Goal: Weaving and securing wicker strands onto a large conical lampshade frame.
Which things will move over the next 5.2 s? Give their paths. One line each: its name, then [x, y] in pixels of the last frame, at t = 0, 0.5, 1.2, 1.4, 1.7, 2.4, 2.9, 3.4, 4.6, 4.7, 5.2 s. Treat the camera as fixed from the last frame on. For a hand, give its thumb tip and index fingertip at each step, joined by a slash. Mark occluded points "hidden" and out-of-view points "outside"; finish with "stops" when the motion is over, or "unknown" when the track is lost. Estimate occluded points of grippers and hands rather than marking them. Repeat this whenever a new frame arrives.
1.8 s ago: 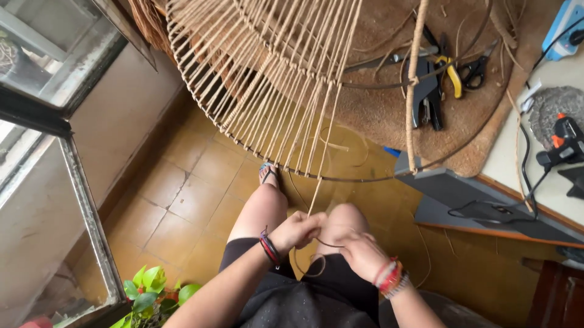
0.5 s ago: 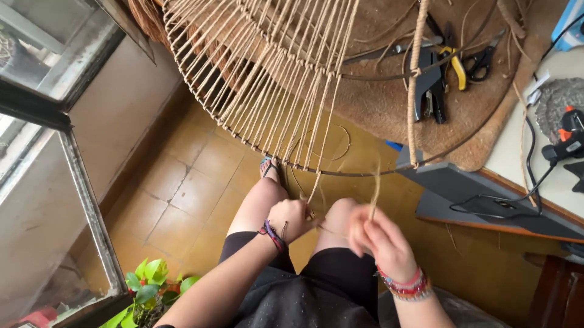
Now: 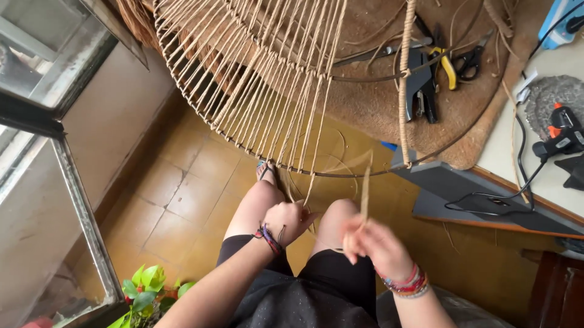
long tan wicker strand: [330, 219] [306, 202] [313, 210] [311, 205] [303, 201] [319, 172] [327, 129] [341, 59] [352, 96] [393, 72] [368, 86]
left hand: [316, 214]/[307, 220] [312, 212]/[303, 217] [317, 217]/[300, 227] [312, 216]/[305, 219] [300, 211]/[307, 204] [314, 152]/[316, 159] [322, 193]/[319, 193] [340, 44]/[339, 45] [349, 158]/[325, 149] [332, 163]/[319, 144] [340, 152]/[325, 147]
right hand: [353, 233]/[338, 231] [342, 230]/[333, 231] [347, 232]/[328, 213] [356, 211]/[340, 208] [322, 178]/[322, 166] [330, 168]/[322, 162] [347, 87]/[342, 90] [370, 42]/[362, 53] [370, 130]/[351, 119] [390, 118]/[386, 93] [386, 130]/[377, 142]

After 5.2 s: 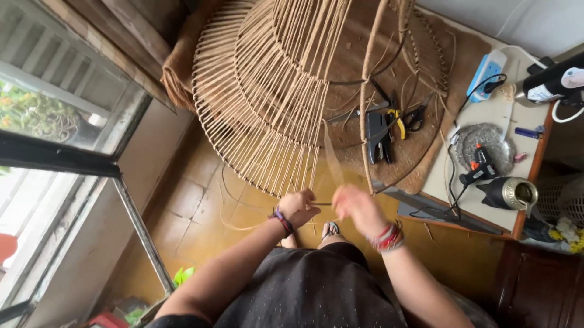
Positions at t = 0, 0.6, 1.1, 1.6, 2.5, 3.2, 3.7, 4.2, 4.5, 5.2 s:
long tan wicker strand: [335, 169] [316, 211] [315, 206] [334, 180] [342, 180] [312, 187] [314, 187] [314, 157] [315, 157] [322, 152]
left hand: [321, 206]/[312, 201] [315, 187]/[321, 197] [318, 192]/[315, 197] [317, 199]/[308, 197] [321, 207]/[312, 201] [315, 187]/[322, 193] [313, 184]/[323, 189] [312, 159]/[319, 156] [317, 168]/[317, 168] [341, 158]/[336, 156]
right hand: [344, 198]/[340, 205] [324, 220]/[324, 226] [324, 215]/[322, 217] [328, 202]/[320, 187] [339, 193]/[326, 186] [323, 225]/[322, 230] [329, 226]/[324, 224] [324, 147]/[319, 142] [322, 148]/[316, 143] [315, 141]/[314, 143]

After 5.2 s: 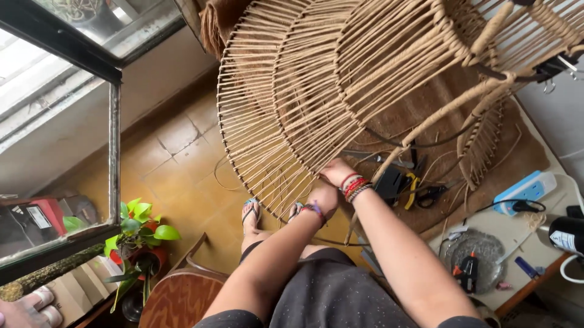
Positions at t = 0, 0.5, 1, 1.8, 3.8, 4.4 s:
long tan wicker strand: [319, 180] [371, 126] [385, 136] [315, 214] [362, 223] [308, 227]
left hand: [335, 194]/[332, 188] [369, 137]/[370, 130] [379, 132]/[369, 134] [318, 209]/[321, 212] [307, 234]/[300, 217] [317, 224]/[317, 233]
right hand: [318, 170]/[316, 170] [381, 111]/[372, 101] [372, 151]/[371, 153] [302, 248]/[301, 254] [352, 256]/[336, 240] [300, 268]/[304, 280]

